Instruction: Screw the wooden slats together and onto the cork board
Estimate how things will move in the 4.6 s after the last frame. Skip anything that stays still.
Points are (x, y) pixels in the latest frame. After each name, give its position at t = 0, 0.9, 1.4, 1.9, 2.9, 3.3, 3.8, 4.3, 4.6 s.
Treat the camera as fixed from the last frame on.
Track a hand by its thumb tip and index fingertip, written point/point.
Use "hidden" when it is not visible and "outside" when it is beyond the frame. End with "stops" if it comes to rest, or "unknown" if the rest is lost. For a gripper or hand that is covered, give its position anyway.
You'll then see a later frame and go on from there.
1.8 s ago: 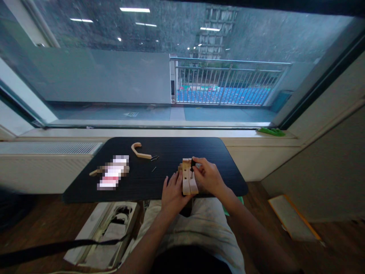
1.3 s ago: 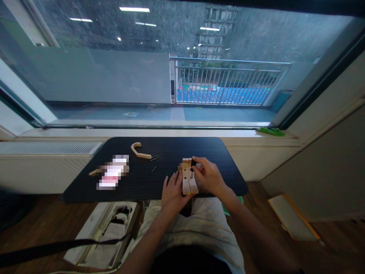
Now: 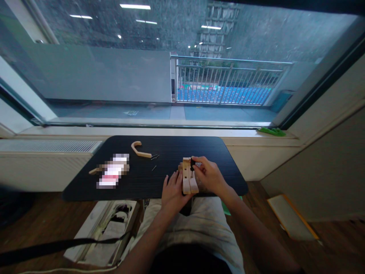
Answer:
right hand: (194, 166)/(190, 159) (193, 167)/(191, 159) (193, 166)/(190, 159) (197, 163)/(192, 161) (194, 162)/(195, 165) stops

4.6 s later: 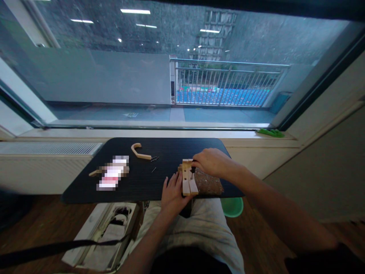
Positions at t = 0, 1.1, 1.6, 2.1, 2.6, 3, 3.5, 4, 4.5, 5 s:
right hand: (190, 163)/(197, 165) (194, 165)/(195, 168) (193, 164)/(195, 167) (190, 164)/(195, 165) (189, 164)/(195, 164) (188, 164)/(195, 164) (187, 166)/(195, 166) (186, 166)/(187, 167) (189, 165)/(189, 166) (190, 166)/(191, 167)

